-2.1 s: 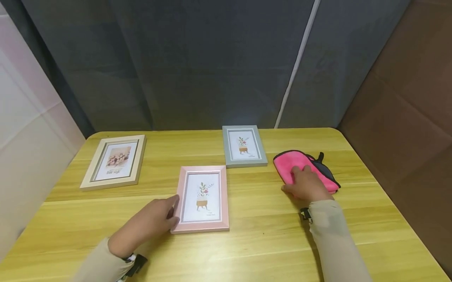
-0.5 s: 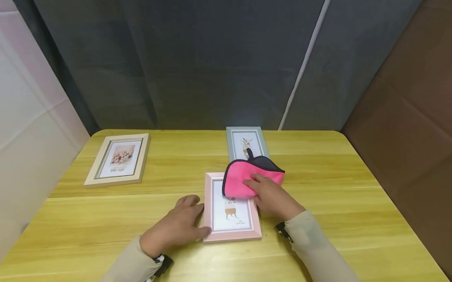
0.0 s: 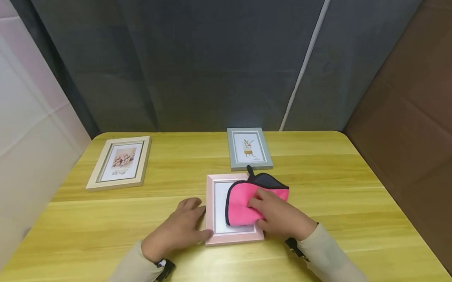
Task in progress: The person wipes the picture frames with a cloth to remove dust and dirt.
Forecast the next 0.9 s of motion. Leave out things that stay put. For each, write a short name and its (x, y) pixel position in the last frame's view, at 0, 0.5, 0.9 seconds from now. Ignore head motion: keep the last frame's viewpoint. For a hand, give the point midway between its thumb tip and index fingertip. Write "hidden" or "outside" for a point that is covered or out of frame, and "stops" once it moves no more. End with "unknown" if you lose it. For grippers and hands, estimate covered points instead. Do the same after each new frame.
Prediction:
pink and gray cleaning cloth: (254, 200) (255, 204) (251, 179)
right hand: (243, 214) (242, 215) (237, 190)

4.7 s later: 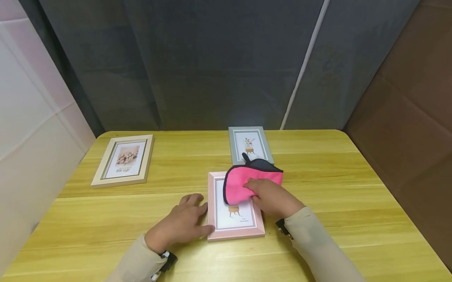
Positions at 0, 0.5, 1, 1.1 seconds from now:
pink and gray cleaning cloth: (251, 179) (251, 186) (255, 206) (255, 207)
right hand: (238, 190) (239, 197) (246, 219) (246, 218)

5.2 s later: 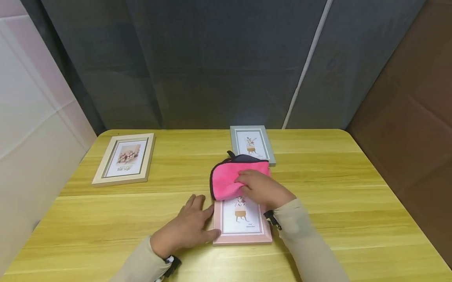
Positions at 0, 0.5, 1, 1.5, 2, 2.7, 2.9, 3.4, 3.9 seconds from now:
pink picture frame: (242, 208) (241, 209) (241, 209) (241, 208) (241, 209) (241, 209) (241, 208) (241, 210) (239, 217)
pink and gray cleaning cloth: (237, 175) (254, 168) (236, 176) (257, 169) (232, 174) (256, 169) (245, 170) (230, 178) (228, 187)
right hand: (228, 184) (238, 180) (228, 187) (244, 179) (221, 185) (243, 177) (231, 184) (217, 189) (219, 205)

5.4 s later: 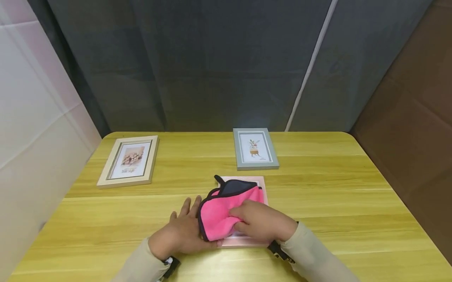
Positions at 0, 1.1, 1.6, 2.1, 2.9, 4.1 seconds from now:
pink and gray cleaning cloth: (228, 208) (229, 193) (228, 216) (229, 191) (228, 215) (228, 212)
right hand: (226, 223) (222, 209) (227, 231) (223, 205) (227, 229) (229, 225)

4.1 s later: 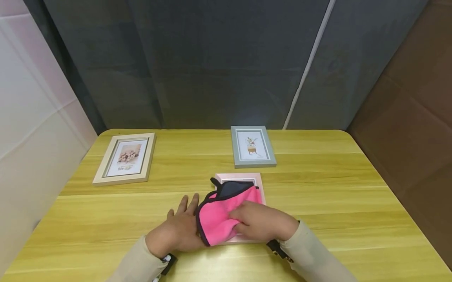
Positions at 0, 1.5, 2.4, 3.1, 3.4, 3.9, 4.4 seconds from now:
pink picture frame: (241, 208) (231, 202) (224, 198) stops
pink and gray cleaning cloth: (225, 211) (238, 193) (245, 198) (244, 205) (241, 203) (237, 207) (229, 210)
left hand: (203, 221) (200, 191) (195, 189) stops
right hand: (226, 223) (235, 206) (230, 214) (231, 219) (226, 219) (223, 222) (213, 225)

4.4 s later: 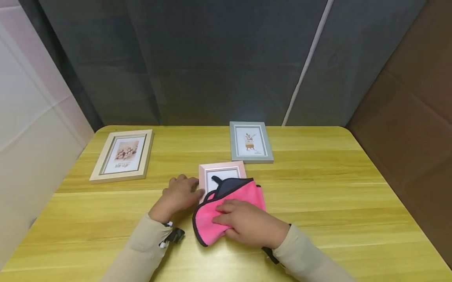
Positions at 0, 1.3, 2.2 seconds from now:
pink and gray cleaning cloth: (227, 208) (244, 199) (251, 191)
right hand: (211, 222) (229, 215) (244, 208)

